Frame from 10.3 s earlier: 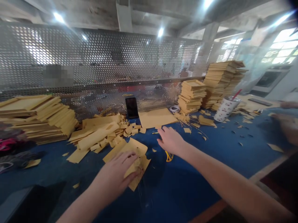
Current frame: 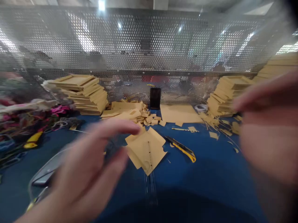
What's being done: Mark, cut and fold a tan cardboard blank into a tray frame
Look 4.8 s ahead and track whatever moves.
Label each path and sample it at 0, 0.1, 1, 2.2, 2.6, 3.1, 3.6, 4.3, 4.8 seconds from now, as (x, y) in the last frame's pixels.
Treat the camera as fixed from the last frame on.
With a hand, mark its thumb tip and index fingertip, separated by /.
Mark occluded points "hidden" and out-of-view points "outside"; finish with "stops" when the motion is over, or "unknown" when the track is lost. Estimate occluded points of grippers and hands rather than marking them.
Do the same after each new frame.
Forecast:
tan cardboard blank: (146, 150) (146, 150) (144, 146) (150, 137) stops
yellow and black utility knife: (182, 149) (182, 149) (170, 155) (175, 144) (172, 155) (179, 174) (175, 173) stops
clear plastic ruler: (149, 173) (149, 173) (145, 177) (155, 169) (156, 168) (155, 168) stops

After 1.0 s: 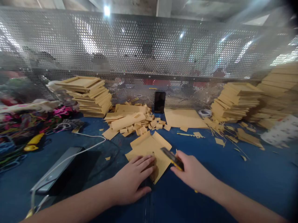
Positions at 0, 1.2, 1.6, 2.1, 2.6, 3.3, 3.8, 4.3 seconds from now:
tan cardboard blank: (151, 152) (156, 143) stops
yellow and black utility knife: (176, 162) (182, 150) (179, 162) (188, 183) (183, 182) (181, 182) stops
clear plastic ruler: (150, 185) (159, 176) (161, 175) (160, 175) stops
left hand: (150, 192)/(159, 169) (162, 176)/(165, 156) (166, 184)/(167, 158) (167, 187)/(167, 159) stops
right hand: (176, 167)/(179, 165) (180, 148)/(180, 142) (181, 164)/(176, 152) (182, 175)/(186, 180) (183, 175)/(181, 176) (178, 176)/(179, 176) stops

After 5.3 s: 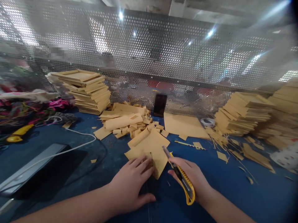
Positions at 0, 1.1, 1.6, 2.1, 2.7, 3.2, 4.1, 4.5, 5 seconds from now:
tan cardboard blank: (150, 149) (155, 152) (162, 155) (161, 155) (161, 155) (161, 155) (163, 156) stops
yellow and black utility knife: (181, 177) hidden (175, 197) (175, 197) (174, 200) (175, 198) (177, 190) (179, 187) (176, 205)
clear plastic ruler: (149, 183) (145, 170) (149, 166) (139, 164) (137, 154) (145, 160) (146, 176) (151, 177) (148, 176)
left hand: (156, 200)/(156, 169) (134, 171)/(146, 163) (139, 174)/(154, 170) (141, 164)/(145, 156) (140, 154)/(137, 141) (143, 169)/(145, 150) (141, 178)/(151, 176) (145, 181)/(154, 175) (145, 190)/(154, 168)

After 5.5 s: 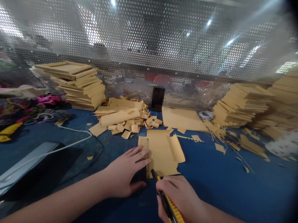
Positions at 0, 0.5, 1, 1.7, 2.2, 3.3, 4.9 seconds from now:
yellow and black utility knife: (168, 203) (167, 204) (166, 203) (155, 206) (158, 208) (171, 187) (171, 193)
clear plastic ruler: (145, 170) (145, 170) (144, 170) (145, 170) (144, 170) (141, 164) (139, 166)
left hand: (141, 185)/(152, 161) (141, 185)/(152, 160) (141, 185)/(152, 161) (142, 184)/(152, 160) (142, 185)/(152, 160) (140, 183)/(147, 179) (140, 168)/(141, 162)
right hand: (164, 200)/(162, 198) (162, 201)/(159, 197) (162, 201)/(158, 196) (152, 207)/(150, 200) (153, 207)/(154, 203) (165, 171)/(160, 176) (164, 183)/(160, 184)

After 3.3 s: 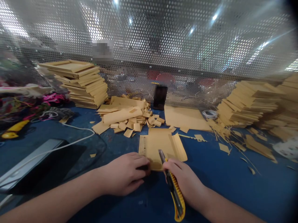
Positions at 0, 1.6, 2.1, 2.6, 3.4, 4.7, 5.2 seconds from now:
tan cardboard blank: (162, 147) (164, 153) stops
yellow and black utility knife: (173, 186) (174, 192) (174, 193) (174, 192) (175, 192) hidden (176, 187)
clear plastic ruler: (143, 162) (141, 164) (144, 164) (146, 169) (147, 169) (150, 170) (149, 168)
left hand: (142, 182)/(149, 177) (142, 166)/(143, 161) (145, 168)/(141, 162) (145, 190)/(144, 181) (145, 185)/(145, 182) (144, 178)/(145, 182) (144, 178)/(144, 181)
right hand: (167, 171)/(162, 175) (166, 182)/(162, 183) (166, 182)/(162, 184) (166, 185)/(164, 184) (167, 187)/(165, 184) unknown

